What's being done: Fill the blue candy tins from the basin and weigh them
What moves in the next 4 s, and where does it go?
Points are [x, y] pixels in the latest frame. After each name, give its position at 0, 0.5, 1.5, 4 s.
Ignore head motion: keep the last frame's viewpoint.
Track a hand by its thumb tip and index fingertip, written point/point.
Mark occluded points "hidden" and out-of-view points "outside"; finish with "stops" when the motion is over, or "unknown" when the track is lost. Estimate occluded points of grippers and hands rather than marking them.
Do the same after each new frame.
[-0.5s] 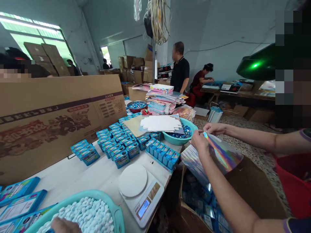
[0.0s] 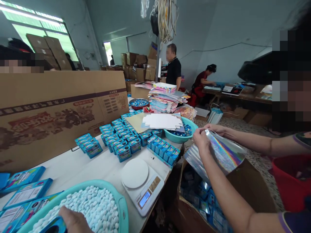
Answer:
pair of blue candy tins: [52, 228] outside outside hidden
right hand: [199, 137]/[187, 127] outside/[51, 227] outside [162, 132]/[160, 129]

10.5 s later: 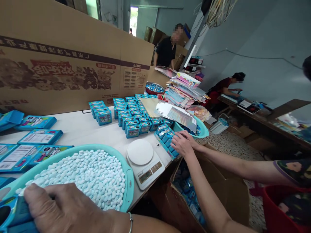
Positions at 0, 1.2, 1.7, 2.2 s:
pair of blue candy tins: hidden [42, 204] [92, 193] [93, 179]

